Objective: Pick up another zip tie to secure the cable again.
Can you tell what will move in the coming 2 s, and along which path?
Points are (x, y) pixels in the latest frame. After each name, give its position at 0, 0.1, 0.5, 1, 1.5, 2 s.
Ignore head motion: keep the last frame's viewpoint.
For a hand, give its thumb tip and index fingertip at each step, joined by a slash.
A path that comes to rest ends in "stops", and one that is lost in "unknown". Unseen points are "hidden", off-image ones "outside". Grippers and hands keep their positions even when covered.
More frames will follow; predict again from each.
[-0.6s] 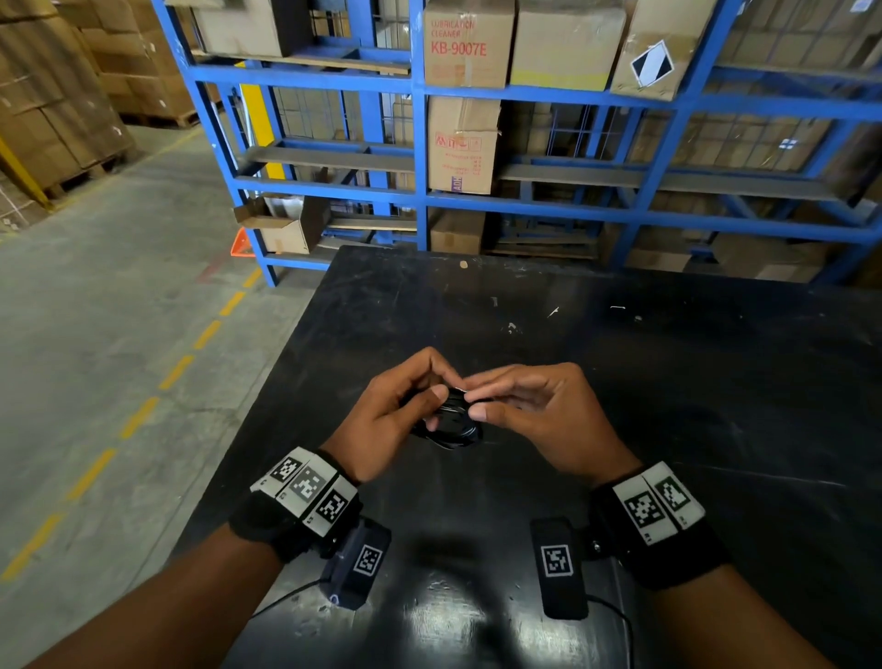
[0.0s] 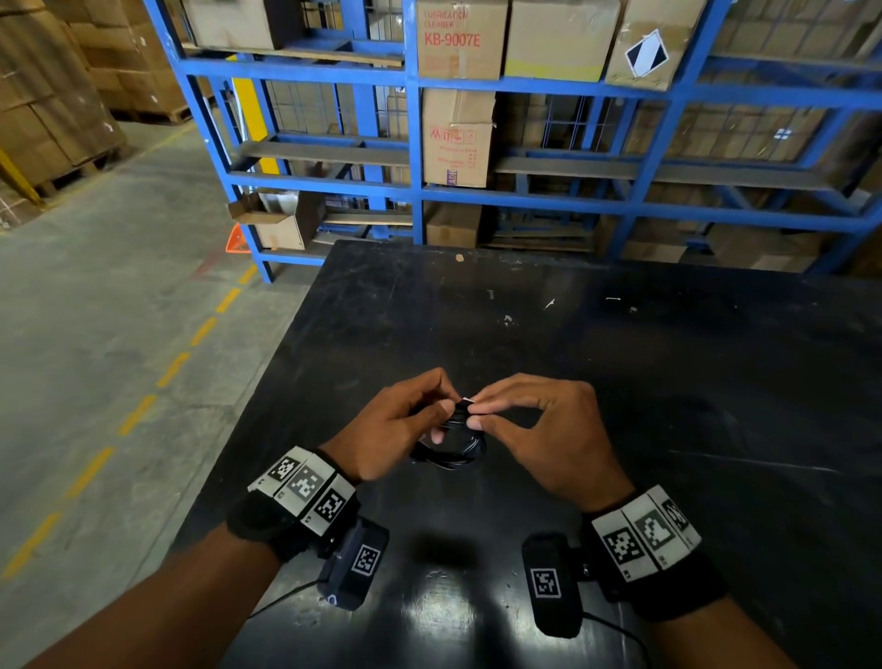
coiled black cable: (452, 436) (454, 436) (459, 456) (476, 433) (484, 423) (470, 455)
left hand: (452, 401)/(457, 412) (456, 403)/(460, 410) (469, 430)/(464, 440) (454, 442)/(454, 414) (436, 427)/(442, 410) (436, 456)/(436, 439)
right hand: (474, 421)/(475, 409) (478, 420)/(479, 407) (481, 440)/(485, 429) (519, 426)/(526, 412) (531, 428)/(537, 420) (506, 463)/(507, 453)

